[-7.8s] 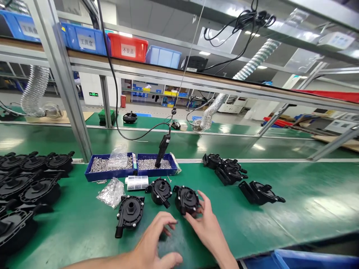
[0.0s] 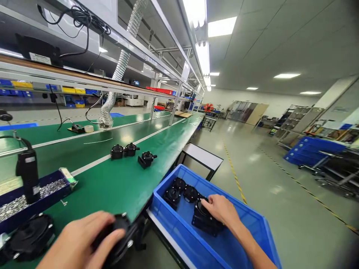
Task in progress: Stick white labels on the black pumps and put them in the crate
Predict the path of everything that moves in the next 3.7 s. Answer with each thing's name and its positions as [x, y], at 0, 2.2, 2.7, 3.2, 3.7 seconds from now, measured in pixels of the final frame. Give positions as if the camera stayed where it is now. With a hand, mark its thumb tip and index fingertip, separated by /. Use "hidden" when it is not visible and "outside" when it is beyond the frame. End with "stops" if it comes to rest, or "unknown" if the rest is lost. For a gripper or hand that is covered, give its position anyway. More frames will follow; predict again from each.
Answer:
black pump: [31, 236] [69, 232] [238, 256] hidden hidden
right hand: [205, 200]/[212, 210] [102, 213]/[107, 208] [224, 218]/[235, 228] [91, 212]/[92, 207] [10, 236]/[22, 239]

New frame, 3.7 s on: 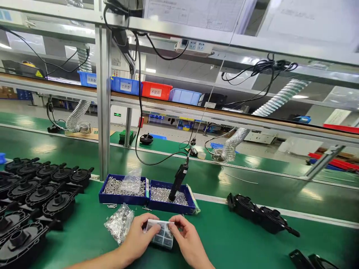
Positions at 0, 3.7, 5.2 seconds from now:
black pump: [243, 206] [166, 255] [164, 252]
curled sheet of white labels: [160, 233] [154, 216] [154, 216]
left hand: [159, 226]/[159, 224] [167, 262]/[164, 234] [165, 251]/[164, 232]
right hand: [170, 221]/[169, 227] [188, 261]/[206, 234] [172, 260]/[195, 233]

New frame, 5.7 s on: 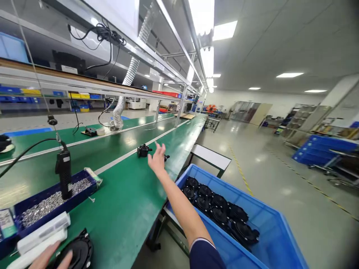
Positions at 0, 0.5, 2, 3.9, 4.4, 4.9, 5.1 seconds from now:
black pump: [164, 158] [149, 176] [127, 215] hidden hidden [133, 213] [132, 219]
right hand: [147, 155]/[153, 143] [149, 167]/[156, 150] [128, 212]/[134, 193] unknown

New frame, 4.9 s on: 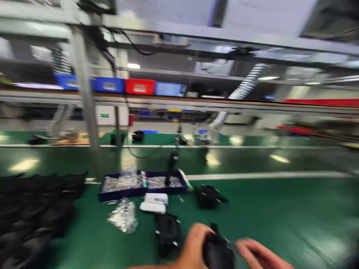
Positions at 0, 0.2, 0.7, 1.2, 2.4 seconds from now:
black pump: [218, 253] [220, 254] [218, 251] [218, 251] [225, 265]
right hand: [233, 244]/[234, 253] [237, 253]/outside [228, 256]/outside [228, 260]/outside outside/[232, 247]

